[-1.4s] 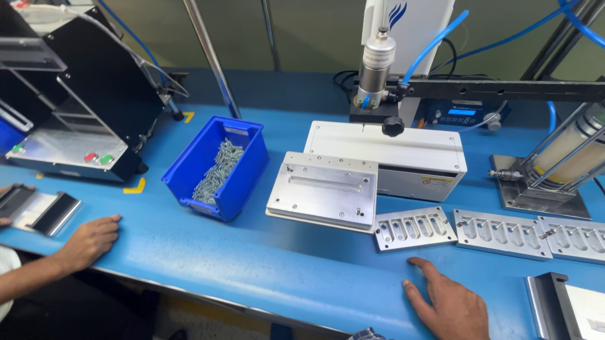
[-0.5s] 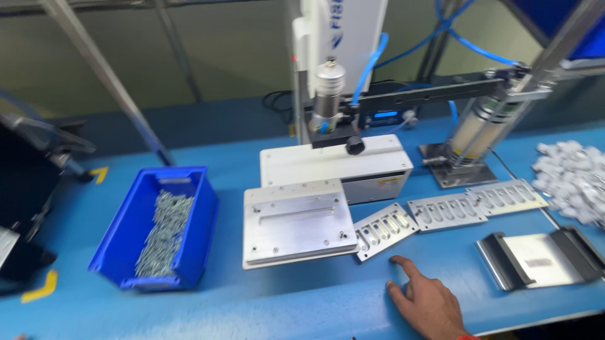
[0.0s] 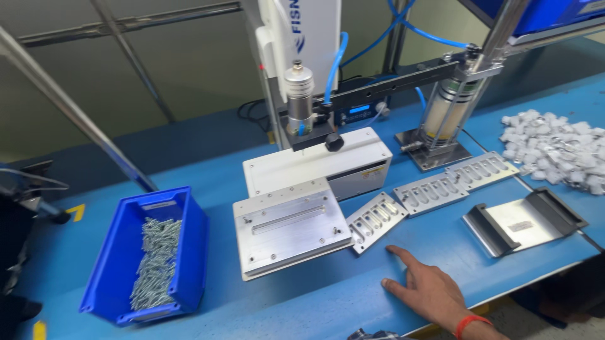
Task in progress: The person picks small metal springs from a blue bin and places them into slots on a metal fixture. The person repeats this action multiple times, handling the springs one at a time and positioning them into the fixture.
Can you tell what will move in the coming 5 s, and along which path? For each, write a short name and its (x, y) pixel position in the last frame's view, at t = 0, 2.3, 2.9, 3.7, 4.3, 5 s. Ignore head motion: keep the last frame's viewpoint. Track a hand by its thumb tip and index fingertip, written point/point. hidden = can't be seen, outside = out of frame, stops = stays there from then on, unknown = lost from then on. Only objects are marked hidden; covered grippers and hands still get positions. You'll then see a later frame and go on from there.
left hand: outside outside outside outside (278, 315)/(282, 336) (281, 310)/(288, 329)

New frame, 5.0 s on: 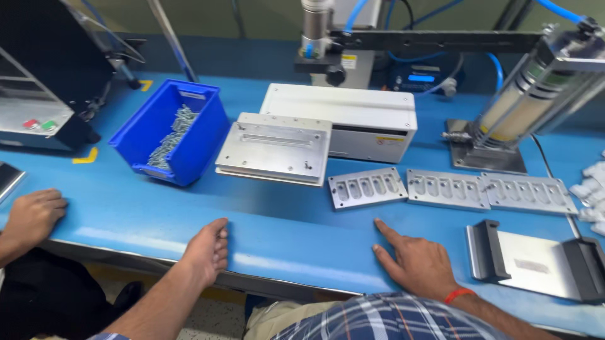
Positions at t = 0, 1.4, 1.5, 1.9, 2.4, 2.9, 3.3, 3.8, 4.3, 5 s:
right hand: (378, 253)/(378, 221) (387, 244)/(383, 225) stops

